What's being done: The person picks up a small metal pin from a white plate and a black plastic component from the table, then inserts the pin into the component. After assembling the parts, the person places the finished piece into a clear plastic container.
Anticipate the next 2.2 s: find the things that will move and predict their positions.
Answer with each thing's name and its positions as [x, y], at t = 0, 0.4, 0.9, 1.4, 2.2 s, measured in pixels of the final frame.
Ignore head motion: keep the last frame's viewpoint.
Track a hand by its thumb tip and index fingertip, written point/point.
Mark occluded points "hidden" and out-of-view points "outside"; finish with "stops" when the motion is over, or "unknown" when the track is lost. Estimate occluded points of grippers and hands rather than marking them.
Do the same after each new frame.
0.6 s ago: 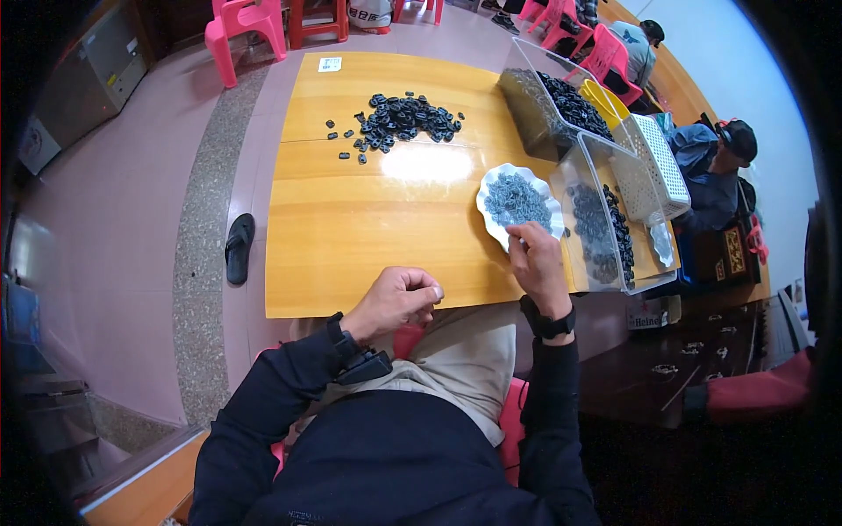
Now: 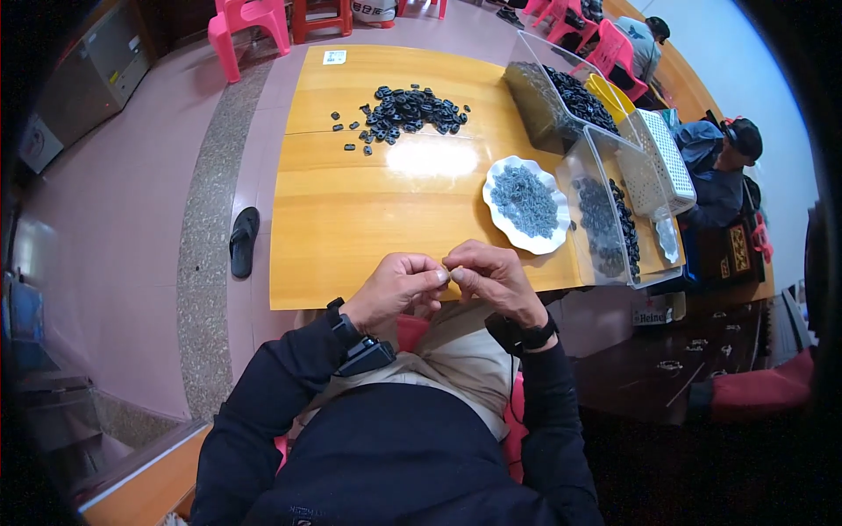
small black plastic component: [446, 274] [446, 274] [431, 253] stops
left hand: [442, 274]/[444, 282] [441, 273]/[446, 282] [425, 256]/[430, 248] stops
right hand: [456, 275]/[447, 265] [452, 271]/[452, 275] [457, 253]/[451, 256] [448, 255]/[443, 259] [444, 257]/[441, 261]

